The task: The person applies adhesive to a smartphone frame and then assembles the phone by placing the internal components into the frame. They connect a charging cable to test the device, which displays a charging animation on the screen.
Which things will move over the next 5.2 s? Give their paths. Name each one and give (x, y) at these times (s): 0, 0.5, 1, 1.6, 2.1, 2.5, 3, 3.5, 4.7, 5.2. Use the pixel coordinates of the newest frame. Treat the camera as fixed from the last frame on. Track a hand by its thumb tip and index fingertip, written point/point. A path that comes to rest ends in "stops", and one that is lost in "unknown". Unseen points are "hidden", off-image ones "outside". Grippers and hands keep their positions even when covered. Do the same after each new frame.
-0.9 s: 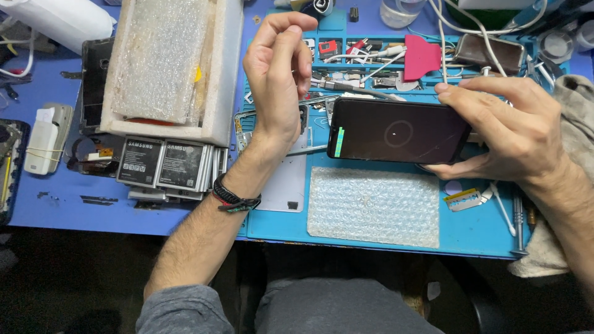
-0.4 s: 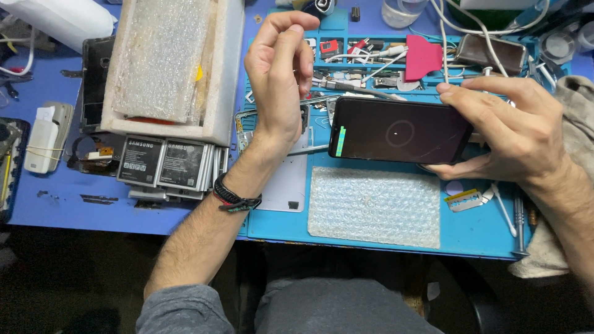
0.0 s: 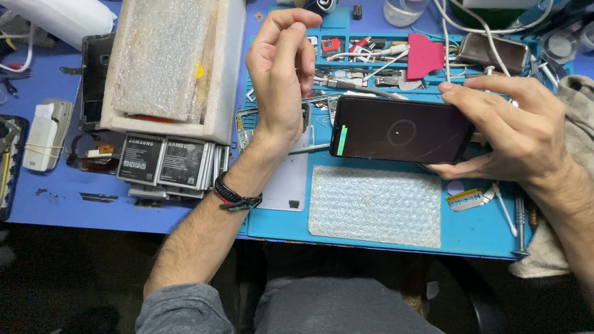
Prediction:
black smartphone with open back: (402, 131) (402, 129) (401, 130) (402, 129) (404, 127) (408, 121) (397, 98) (394, 95) (385, 97) (387, 81)
white charging cable: (496, 57) (496, 57) (496, 57) (496, 57) (496, 57) (496, 57) (496, 57) (507, 52) (520, 58) (526, 78)
left hand: (300, 25)/(316, 25) (301, 25)/(317, 23) (300, 25)/(317, 24) (302, 25)/(317, 23) (320, 31)/(332, 10) (394, 149)/(428, 69) (384, 112)/(399, 54) (401, 102)/(392, 56) (388, 116)/(382, 59) (400, 90)/(382, 36)
right hand: (423, 149)/(448, 92) (424, 157)/(449, 91) (424, 149)/(450, 91) (423, 151)/(451, 91) (425, 148)/(453, 90) (427, 143)/(459, 84) (433, 148)/(480, 66) (460, 104)/(475, 93) (458, 108)/(467, 101) (459, 148)/(481, 142)

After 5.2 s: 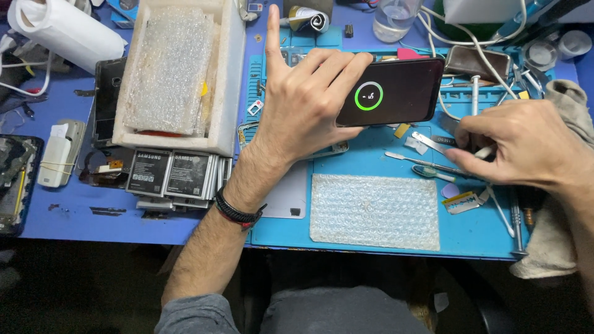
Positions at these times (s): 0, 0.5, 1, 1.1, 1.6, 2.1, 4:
black smartphone with open back: (374, 94) (432, 157) (407, 228) (408, 212) (380, 208) (379, 213) (379, 213)
white charging cable: (506, 87) (451, 176) stops
left hand: (386, 102)/(366, 54) (411, 125)/(447, 122) (409, 226)/(447, 232) (405, 231)/(437, 249) (291, 217)/(273, 211) (292, 208)/(288, 202) (302, 207)/(301, 196)
right hand: (450, 155)/(471, 148) (520, 114)/(471, 93) (440, 266)/(372, 176) (428, 246)/(385, 163) (400, 246)/(382, 166) (383, 243)/(373, 198) (479, 217)/(476, 187)

